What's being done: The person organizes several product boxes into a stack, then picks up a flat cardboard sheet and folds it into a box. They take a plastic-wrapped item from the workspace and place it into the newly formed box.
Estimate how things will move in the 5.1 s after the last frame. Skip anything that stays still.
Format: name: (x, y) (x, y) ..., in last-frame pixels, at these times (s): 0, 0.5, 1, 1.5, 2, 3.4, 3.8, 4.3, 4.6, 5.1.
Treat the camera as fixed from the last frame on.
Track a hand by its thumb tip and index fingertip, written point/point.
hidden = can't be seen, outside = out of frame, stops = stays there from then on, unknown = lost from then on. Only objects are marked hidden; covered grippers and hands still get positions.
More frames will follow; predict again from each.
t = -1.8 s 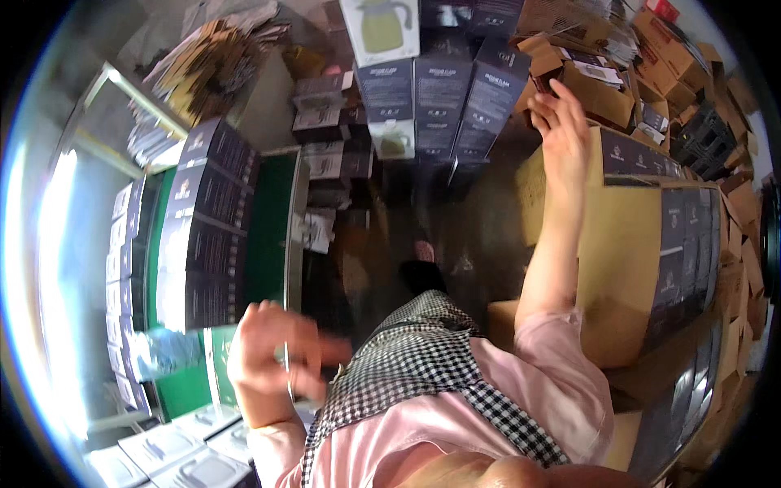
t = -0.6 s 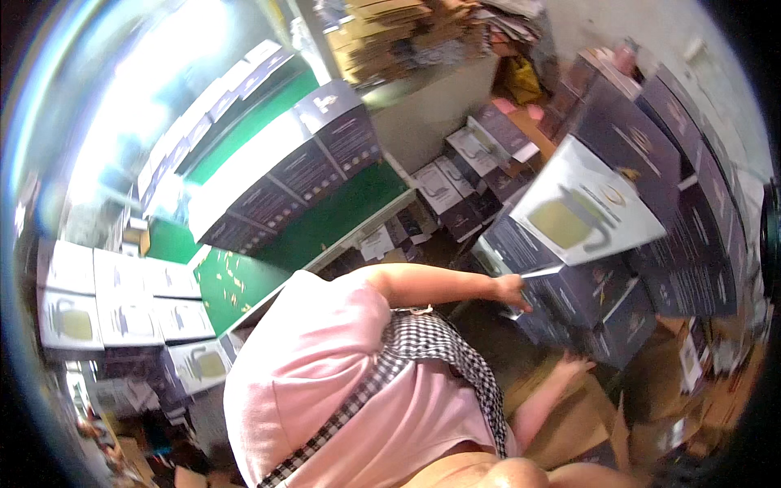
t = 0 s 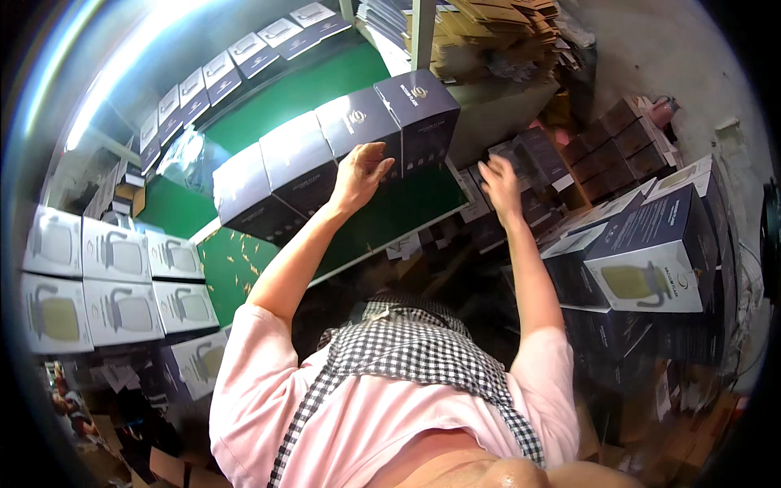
purple and white flask box: (653, 250) (653, 250) (653, 250) (653, 250) (653, 250) (679, 264) (665, 265) stops
purple and white flask box: (417, 116) (426, 110) (425, 108) (429, 112) (422, 120) (422, 120) (422, 120) (432, 109) (433, 113) (437, 116)
purple and white flask box: (360, 134) (360, 134) (360, 134) (372, 136) (369, 139) (369, 139) (369, 139) (369, 139) (369, 139) (376, 137)
purple and white flask box: (301, 165) (301, 165) (301, 165) (301, 165) (301, 165) (301, 165) (301, 165) (310, 159) (313, 170) (317, 168)
left hand: (391, 160)/(384, 146) (315, 148)/(303, 128) (413, 94)/(389, 68) (364, 137)/(339, 103) (404, 124)/(396, 85) (648, 221)/(644, 232) (425, 186)/(417, 159) (302, 168)/(270, 142) (310, 136)/(281, 137) (317, 126)/(297, 125)
right hand: (481, 164)/(489, 156) (450, 102)/(462, 104) (454, 110)/(461, 109) (458, 100)/(459, 102) (521, 186)/(550, 173) (637, 288)/(667, 310) (574, 276)/(598, 263) (452, 91)/(466, 92) (469, 112)/(461, 117) (475, 96)/(451, 106)

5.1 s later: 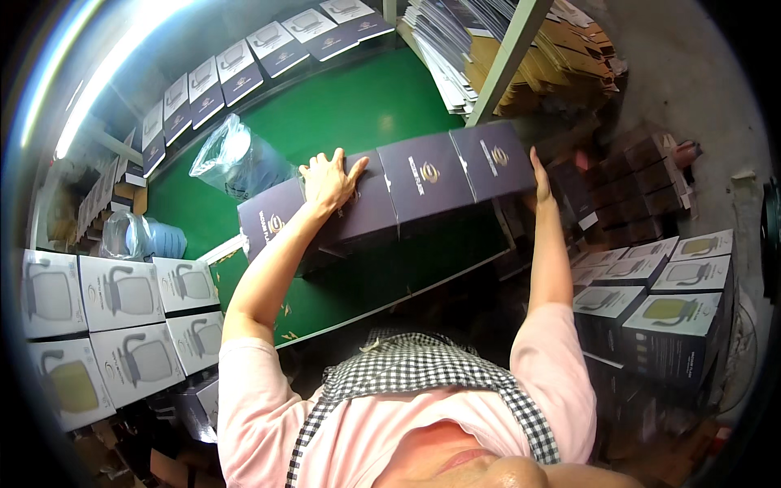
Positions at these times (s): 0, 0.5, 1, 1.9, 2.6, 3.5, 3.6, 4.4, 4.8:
purple and white flask box: (492, 161) (506, 211) (487, 213) (510, 236) (577, 476) (666, 404) (668, 401) (663, 420) (663, 420)
purple and white flask box: (427, 179) (432, 203) (433, 207) (463, 210) (607, 419) (685, 375) (684, 370) (670, 383) (670, 383)
purple and white flask box: (354, 201) (350, 201) (360, 196) (382, 191) stops
purple and white flask box: (271, 223) (271, 223) (271, 223) (271, 223) (271, 223) (271, 223) (271, 223) (271, 223) (290, 222)
left hand: (363, 161)/(336, 153) (339, 169)/(316, 162) (353, 171)/(343, 163) (459, 205)/(430, 154) (604, 418)/(647, 372) (632, 381)/(649, 400) (631, 374)/(648, 393) (501, 339)/(515, 322) (258, 249)/(261, 249)
right hand: (536, 148)/(507, 151) (551, 215)/(527, 209) (541, 232)/(525, 218) (547, 251)/(536, 233) (575, 487)/(588, 465) (648, 434)/(652, 420) (648, 432)/(652, 417) (648, 448)/(651, 451) (503, 268)/(520, 241)

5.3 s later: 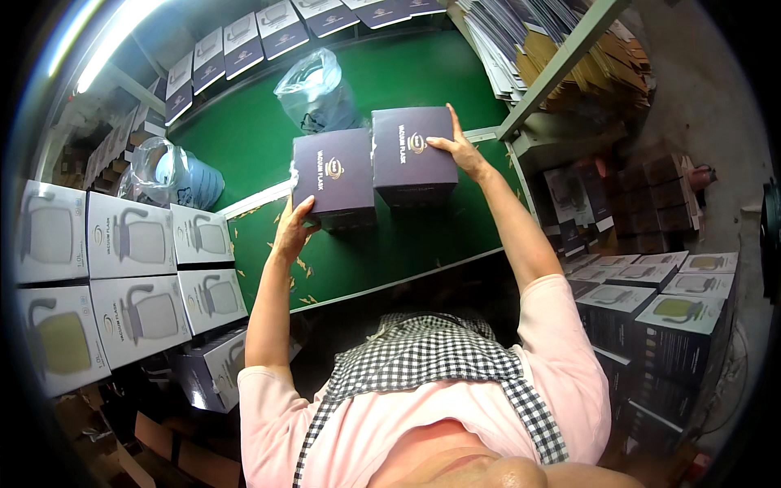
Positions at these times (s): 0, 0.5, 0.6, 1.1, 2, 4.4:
purple and white flask box: (414, 152) (431, 159) (438, 153) (430, 149) (760, 267) hidden
purple and white flask box: (333, 177) (360, 154) (370, 155) (369, 148) (680, 74) hidden
blue flask in plastic bag: (317, 95) (317, 95) (317, 95) (317, 95) (317, 95) (330, 108)
left hand: (307, 198)/(306, 188) (327, 180)/(319, 166) (330, 183)/(317, 172) (325, 169)/(329, 164) (630, 40)/(627, 17) (316, 106)/(312, 112)
right hand: (431, 143)/(449, 109) (442, 119)/(436, 114) (446, 111)/(437, 113) (454, 101)/(439, 104) unknown

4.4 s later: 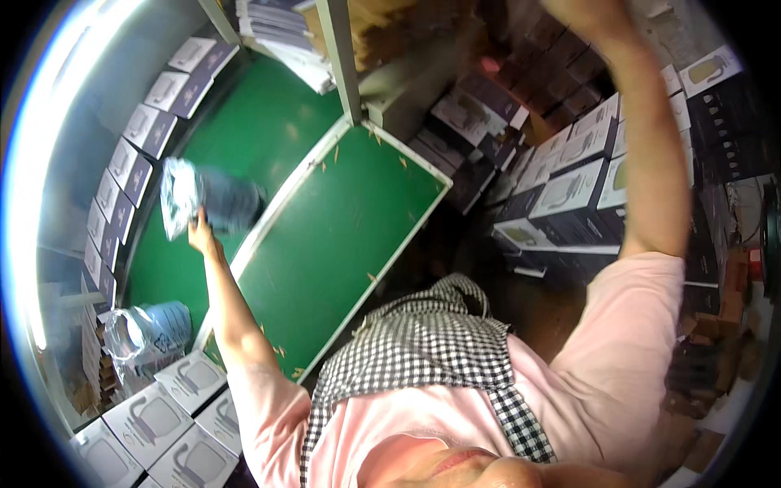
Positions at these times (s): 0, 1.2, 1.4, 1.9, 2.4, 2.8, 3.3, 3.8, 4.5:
blue flask in plastic bag: (210, 200) (206, 336) stops
open box with green flask picture: hidden (409, 246) (432, 228) (445, 162) (455, 162) (458, 163) (455, 148) stops
open purple flask box: hidden hidden hidden hidden hidden hidden hidden (505, 109) (460, 154)
left hand: (198, 207)/(200, 213) (372, 260)/(350, 235) (365, 261)/(350, 241) (426, 261)/(420, 261) (423, 224)/(411, 234) (428, 219)/(416, 222) (445, 247)/(435, 245) (475, 269)/(474, 262) (466, 262)/(467, 254)
right hand: outside (415, 241)/(411, 245) (449, 230)/(446, 232) (477, 182)/(473, 185) (472, 186)/(486, 192) (468, 187)/(478, 189) (468, 170)/(478, 163) (526, 122)/(541, 140) (477, 173)/(478, 175)

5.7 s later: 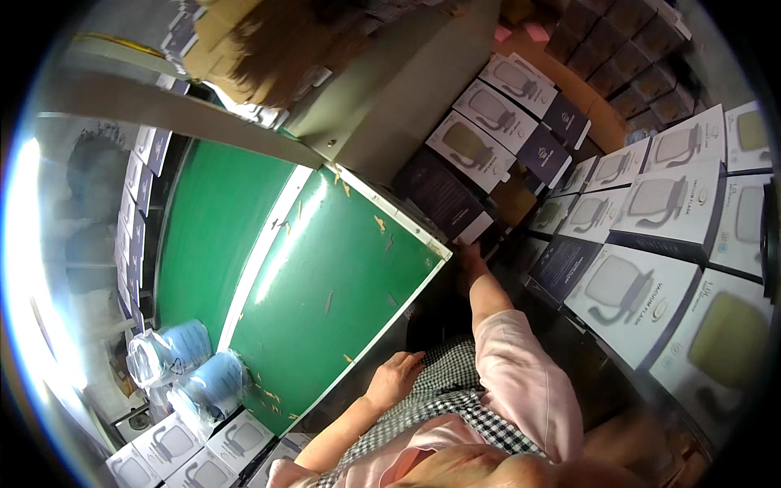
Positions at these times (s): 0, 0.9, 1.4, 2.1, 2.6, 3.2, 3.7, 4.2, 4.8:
open purple flask box: (442, 198) (421, 214) (421, 214) (421, 214) (421, 214) hidden hidden hidden hidden
bundle of flat printed box sheets: hidden hidden hidden hidden outside (466, 75) (284, 320) (284, 353) (273, 364)
foldable printed cardboard flask box: hidden hidden hidden outside outside (285, 149) (313, 300) (289, 327) (277, 339)
left hand: (420, 366)/(420, 355) (261, 315)/(242, 287) (216, 40)/(200, 49) outside/(261, 8) (258, 11)/(231, 34) (323, 341)/(270, 195) (304, 425)/(280, 389) (294, 375)/(280, 368) (280, 371)/(263, 377)
right hand: (454, 244)/(458, 237) outside outside outside outside (528, 138)/(536, 119) (416, 319)/(409, 296) (321, 321)/(330, 279) (250, 255)/(255, 233)

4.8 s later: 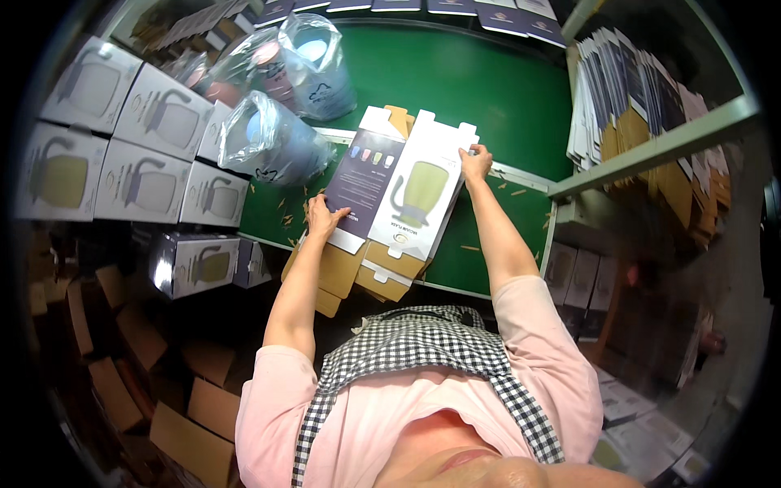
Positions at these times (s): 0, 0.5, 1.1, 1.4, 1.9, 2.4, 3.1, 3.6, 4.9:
blue flask in plastic bag: (275, 142) (275, 142) (275, 142) (275, 142) (275, 142) (275, 142) (275, 142) (275, 142) (552, 186)
foldable printed cardboard flask box: (384, 198) (495, 140) (632, 163) (571, 225) (473, 207) (491, 211) (490, 203) (476, 198) (517, 208)
left hand: (348, 211)/(323, 192) (430, 210)/(431, 193) (574, 382)/(618, 259) (490, 124)/(521, 140) (425, 134)/(440, 130) (438, 134)/(455, 135) (493, 197)/(470, 140) (430, 171)/(410, 133) (517, 207)/(512, 173)
right hand: (457, 150)/(474, 148) (619, 78)/(600, 59) (664, 105)/(649, 92) (692, 223)/(669, 136) (500, 206)/(487, 173) (507, 235)/(479, 181) (532, 181)/(538, 163) (539, 214)/(535, 210) (517, 266)/(524, 248)

